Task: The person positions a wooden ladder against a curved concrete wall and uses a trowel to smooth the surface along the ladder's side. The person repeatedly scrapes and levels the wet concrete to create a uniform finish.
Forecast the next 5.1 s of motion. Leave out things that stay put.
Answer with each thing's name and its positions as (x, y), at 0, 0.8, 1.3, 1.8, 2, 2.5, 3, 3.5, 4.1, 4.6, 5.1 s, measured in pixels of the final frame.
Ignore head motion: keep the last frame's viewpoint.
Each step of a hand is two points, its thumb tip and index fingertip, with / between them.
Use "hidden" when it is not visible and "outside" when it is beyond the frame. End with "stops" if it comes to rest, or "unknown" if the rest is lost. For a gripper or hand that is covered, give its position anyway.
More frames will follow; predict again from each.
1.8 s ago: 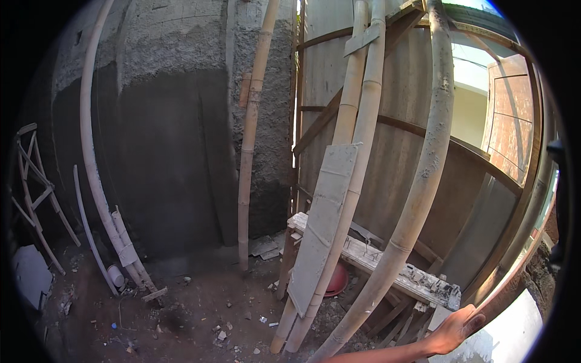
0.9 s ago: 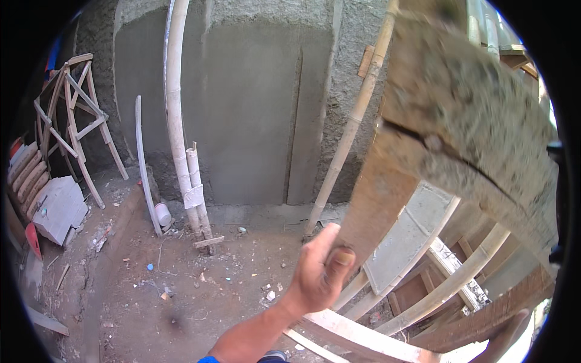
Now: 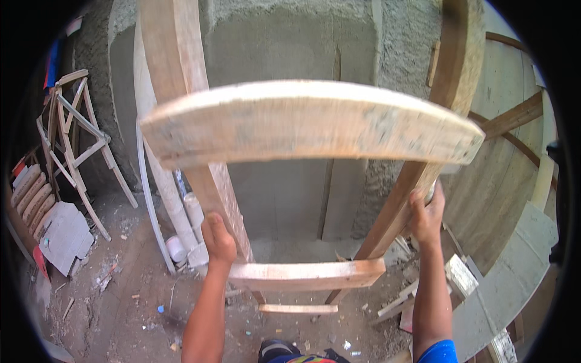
wooden ladder: (309, 163) (305, 81) (293, 81) (288, 80) (285, 83) (321, 30) stops
pointed metal trowel: (430, 192) (352, 156) (337, 152) (339, 150) (333, 156) (341, 165) (350, 270) (349, 226) (350, 140) (357, 114) (351, 59)
left hand: (206, 214)/(225, 224) (262, 172)/(263, 179) (255, 173)/(257, 181) (252, 175)/(251, 184) (249, 179)/(248, 187) (249, 204)/(240, 200) (229, 251)/(224, 247) (282, 100)/(279, 88) (306, 47)/(296, 47) (307, 51)/(297, 49) (316, 52)/(302, 55)
right hand: (415, 188)/(420, 172) (337, 161)/(342, 164) (324, 158)/(331, 163) (323, 159)/(330, 162) (320, 164)/(326, 164) (328, 175)/(333, 181) (343, 280)/(342, 282) (343, 231)/(346, 234) (342, 147)/(346, 153) (355, 120)/(361, 124) (354, 64)/(353, 69)

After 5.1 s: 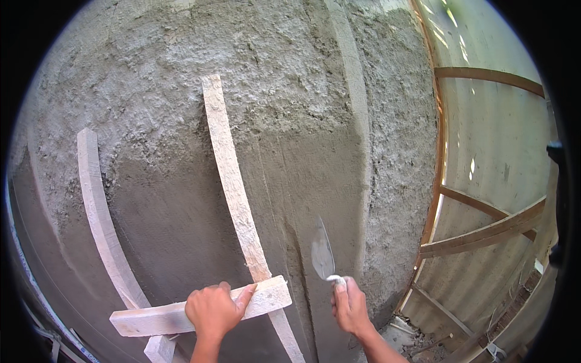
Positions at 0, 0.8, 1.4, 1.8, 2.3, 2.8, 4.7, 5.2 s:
pointed metal trowel: (324, 259) (281, 175) (286, 211) (278, 162) (278, 156) (285, 192) (284, 139) (284, 194)
right hand: (339, 286)/(336, 290) (289, 199)/(294, 204) (297, 226)/(302, 227) (289, 182)/(296, 189) (290, 176)/(296, 182) (293, 203)/(299, 208) (294, 179)/(296, 190) (294, 212)/(300, 217)

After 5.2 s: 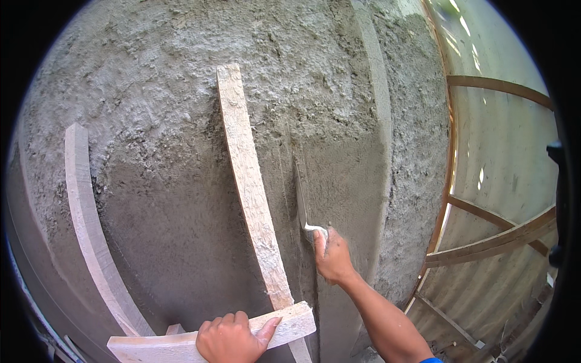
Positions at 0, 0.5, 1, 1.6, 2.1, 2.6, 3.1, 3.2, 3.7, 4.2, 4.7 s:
pointed metal trowel: (302, 207) (306, 230) (308, 239) (308, 200) (307, 204) (327, 218) (316, 119) (310, 118) (319, 128) (323, 184) (313, 155)
right hand: (314, 228)/(320, 232) (315, 249)/(321, 253) (317, 256)/(320, 260) (316, 231)/(320, 232) (316, 236)/(320, 237) (339, 262)/(339, 259) (312, 174)/(322, 157) (309, 169)/(318, 152) (315, 190)/(324, 172) (315, 237)/(326, 219) (309, 214)/(319, 198)

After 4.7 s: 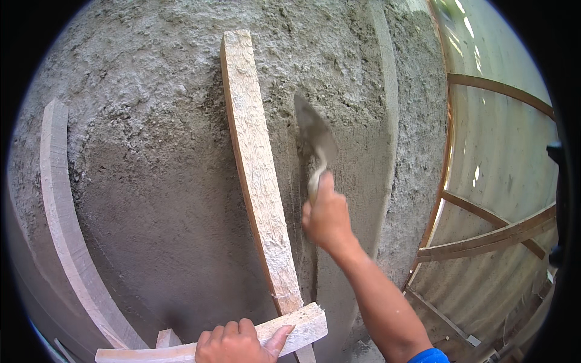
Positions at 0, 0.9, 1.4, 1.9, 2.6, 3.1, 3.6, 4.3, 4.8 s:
pointed metal trowel: (318, 141) (322, 122) (334, 136) (321, 113) (320, 138) (327, 117) (342, 188) (338, 207) (326, 194)
right hand: (312, 205)/(323, 188) (317, 191)/(327, 173) (326, 200)/(338, 185) (312, 182)/(323, 161) (311, 204)/(322, 185) (320, 180)/(332, 163) (328, 248)/(340, 234) (326, 258)/(338, 242) (317, 250)/(327, 236)

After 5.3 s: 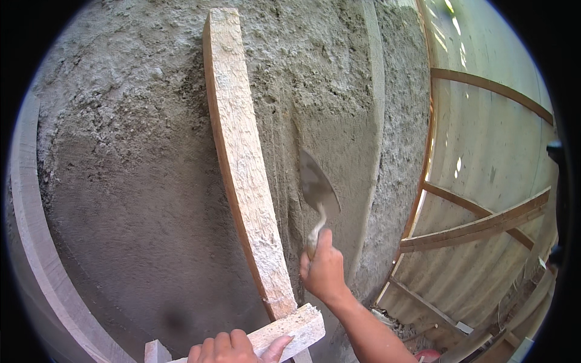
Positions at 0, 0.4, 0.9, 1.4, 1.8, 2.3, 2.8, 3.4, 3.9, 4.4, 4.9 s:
pointed metal trowel: (319, 194) (317, 242) (312, 211) (319, 213) (311, 223) (321, 212) (313, 223) (305, 193) (306, 234) (308, 255) (315, 230)
right hand: (306, 254)/(319, 239) (306, 288)/(316, 274) (299, 264)/(310, 252) (304, 265)/(317, 256) (297, 270)/(309, 258) (304, 265)/(317, 254) (301, 274)/(312, 260) (298, 256)/(310, 241) (297, 278)/(306, 265) (298, 292)/(309, 281) (298, 283)/(310, 272)

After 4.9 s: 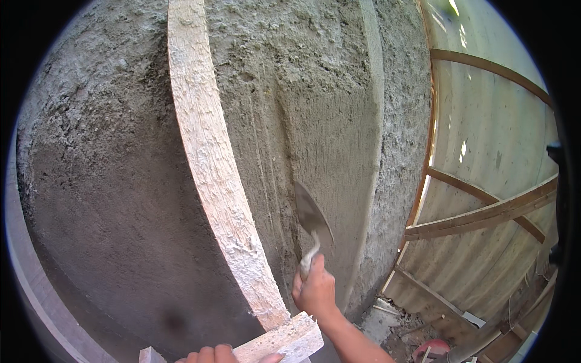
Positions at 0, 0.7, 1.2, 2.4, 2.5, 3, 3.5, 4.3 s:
pointed metal trowel: (313, 222) (312, 287) (300, 279) (308, 300) (311, 293) (341, 295) (296, 166) (266, 87)
left hand: (278, 355)/outside (262, 351)/(225, 362) (255, 354)/(221, 355) (258, 352)/(223, 358) (260, 348)/(221, 362) (262, 341)/(224, 361) (266, 339)/(226, 356) (270, 339)/(227, 358)
right hand: (296, 281)/(309, 269) (299, 320)/(312, 312) (288, 317)/(301, 314) (300, 328)/(308, 325) (303, 326)/(308, 320) (352, 329)/(363, 314) (321, 219)/(322, 214) (295, 123)/(301, 135)

